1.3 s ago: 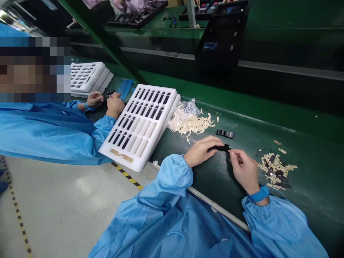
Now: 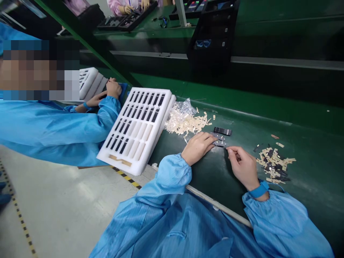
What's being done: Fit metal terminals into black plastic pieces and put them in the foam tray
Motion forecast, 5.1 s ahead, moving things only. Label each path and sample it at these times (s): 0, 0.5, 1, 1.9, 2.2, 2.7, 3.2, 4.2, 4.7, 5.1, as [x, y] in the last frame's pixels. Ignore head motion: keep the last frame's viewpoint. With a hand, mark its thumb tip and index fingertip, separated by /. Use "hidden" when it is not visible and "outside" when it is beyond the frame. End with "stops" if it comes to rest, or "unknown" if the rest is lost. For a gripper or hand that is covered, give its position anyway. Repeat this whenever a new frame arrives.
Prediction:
small bunch of black plastic pieces: [124, 146] [124, 146] [124, 146] [124, 146] [123, 146] [122, 146] [123, 145] [220, 137] hidden hidden
left hand: [215, 145]/[217, 139] [215, 146]/[218, 139] [213, 141]/[217, 138] [207, 143]/[207, 140] [145, 141]/[147, 140] [127, 148]/[126, 146] [126, 148]/[126, 146] [220, 138]/[221, 134] [135, 140]/[137, 140] [121, 148]/[119, 145]

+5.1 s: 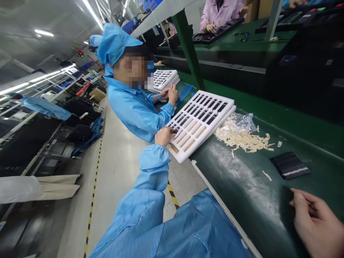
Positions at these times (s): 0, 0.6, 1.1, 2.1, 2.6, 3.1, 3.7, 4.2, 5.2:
small bunch of black plastic pieces: [173, 131] [206, 138] [285, 171] hidden hidden hidden hidden hidden hidden
small bunch of black plastic pieces: [171, 129] [171, 129] [171, 129] [170, 127] [169, 122] [269, 174] hidden hidden hidden
small bunch of black plastic pieces: [169, 126] [169, 126] [169, 126] [169, 126] [169, 126] [169, 126] [169, 126] [167, 125] [240, 161]
left hand: [173, 134]/[172, 132] [201, 139]/[202, 135] [272, 168]/[274, 164] [172, 130]/[170, 127] [169, 126]/[167, 123] [265, 174]/[267, 172] [224, 148]/[227, 145] [167, 127]/[166, 126] [236, 162]/[236, 157]

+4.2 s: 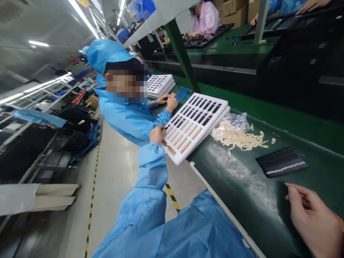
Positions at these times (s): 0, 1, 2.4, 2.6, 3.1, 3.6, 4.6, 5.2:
row of stacked black plastic pieces: [282, 162] [282, 162] [282, 162] [282, 162] [282, 162] [295, 157] [291, 162] [293, 163]
small bunch of black plastic pieces: [164, 129] [241, 160] [293, 178] [296, 179] [290, 176] hidden hidden hidden
left hand: [163, 130]/[163, 129] [232, 160]/[232, 156] [281, 174]/[278, 172] [277, 176]/[276, 177] [281, 176]/[278, 170] [278, 185]/[271, 175] [266, 179]/[270, 171] [271, 173]/[272, 171]

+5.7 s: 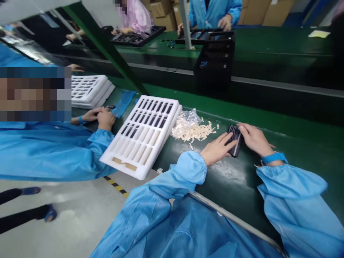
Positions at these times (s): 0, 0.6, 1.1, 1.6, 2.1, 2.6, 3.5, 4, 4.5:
row of stacked black plastic pieces: [234, 140] [225, 155] [225, 158] [224, 159] [225, 159] [227, 152] [240, 133] stops
left hand: [230, 154]/[237, 142] [206, 165]/[205, 151] [210, 172]/[213, 160] [210, 166]/[214, 157] [214, 163]/[214, 155] [217, 144]/[216, 144] [236, 155]/[237, 154] [233, 146]/[232, 143] [232, 151]/[231, 153]
right hand: [241, 127]/[237, 126] [245, 162]/[242, 150] [237, 173]/[243, 158] [238, 170]/[234, 159] [240, 169]/[239, 160] [241, 151]/[240, 146] [251, 139]/[251, 127] [263, 147]/[262, 141] [249, 149]/[243, 148]

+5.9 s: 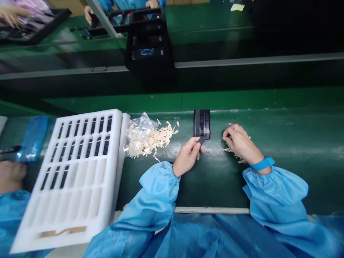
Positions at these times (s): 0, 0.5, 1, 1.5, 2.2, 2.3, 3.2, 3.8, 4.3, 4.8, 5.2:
single black plastic piece: [200, 142] [196, 141] [196, 148] [192, 145] [180, 136] [188, 139] [164, 135] [190, 148] [184, 144] [172, 140] [193, 150]
small flat metal terminal: hidden hidden [203, 147] [203, 149] [207, 143] [206, 142] [203, 144] [203, 149] [197, 144] [183, 136] [201, 156]
left hand: [201, 143]/[203, 141] [201, 143]/[201, 138] [200, 140]/[199, 151] [203, 146]/[195, 152] [187, 134]/[186, 139] [195, 138]/[194, 141] [169, 134]/[168, 138] [199, 149]/[198, 149] [190, 142]/[189, 142] [183, 138]/[181, 139] [198, 151]/[195, 153]
right hand: [225, 137]/[224, 138] [225, 137]/[226, 138] [206, 152]/[206, 154] [206, 147]/[206, 150] [210, 144]/[209, 145] [209, 145]/[209, 146] [207, 147]/[207, 150] [208, 149]/[207, 150] [208, 147]/[207, 150] [198, 152]/[190, 150] [221, 141]/[214, 144]

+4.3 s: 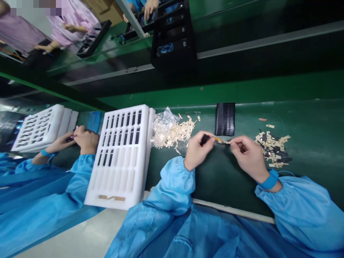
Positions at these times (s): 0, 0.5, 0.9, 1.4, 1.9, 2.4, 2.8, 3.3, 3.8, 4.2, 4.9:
single black plastic piece: [205, 139] [193, 134] [214, 146] [218, 150] [217, 143] [223, 143] stops
small flat metal terminal: [219, 140] [204, 130] [223, 152] [225, 147] [231, 143] [227, 144] [227, 144] [227, 144] [227, 143] hidden hidden
left hand: [212, 137]/[211, 137] [204, 132]/[203, 133] [220, 147]/[216, 148] [219, 151]/[217, 148] [222, 146]/[223, 140] [225, 148]/[228, 141] [226, 149]/[228, 140] [226, 149]/[229, 141] [226, 149]/[228, 140] [226, 149]/[228, 140] [227, 147]/[224, 141]
right hand: [232, 144]/[231, 147] [220, 148]/[211, 145] [248, 138]/[240, 141] [228, 143]/[227, 155] [227, 145]/[229, 145] [227, 145]/[228, 145] [227, 145]/[228, 145] [227, 146]/[227, 145] [227, 146]/[228, 145] [227, 146]/[227, 146] [227, 150]/[225, 146]

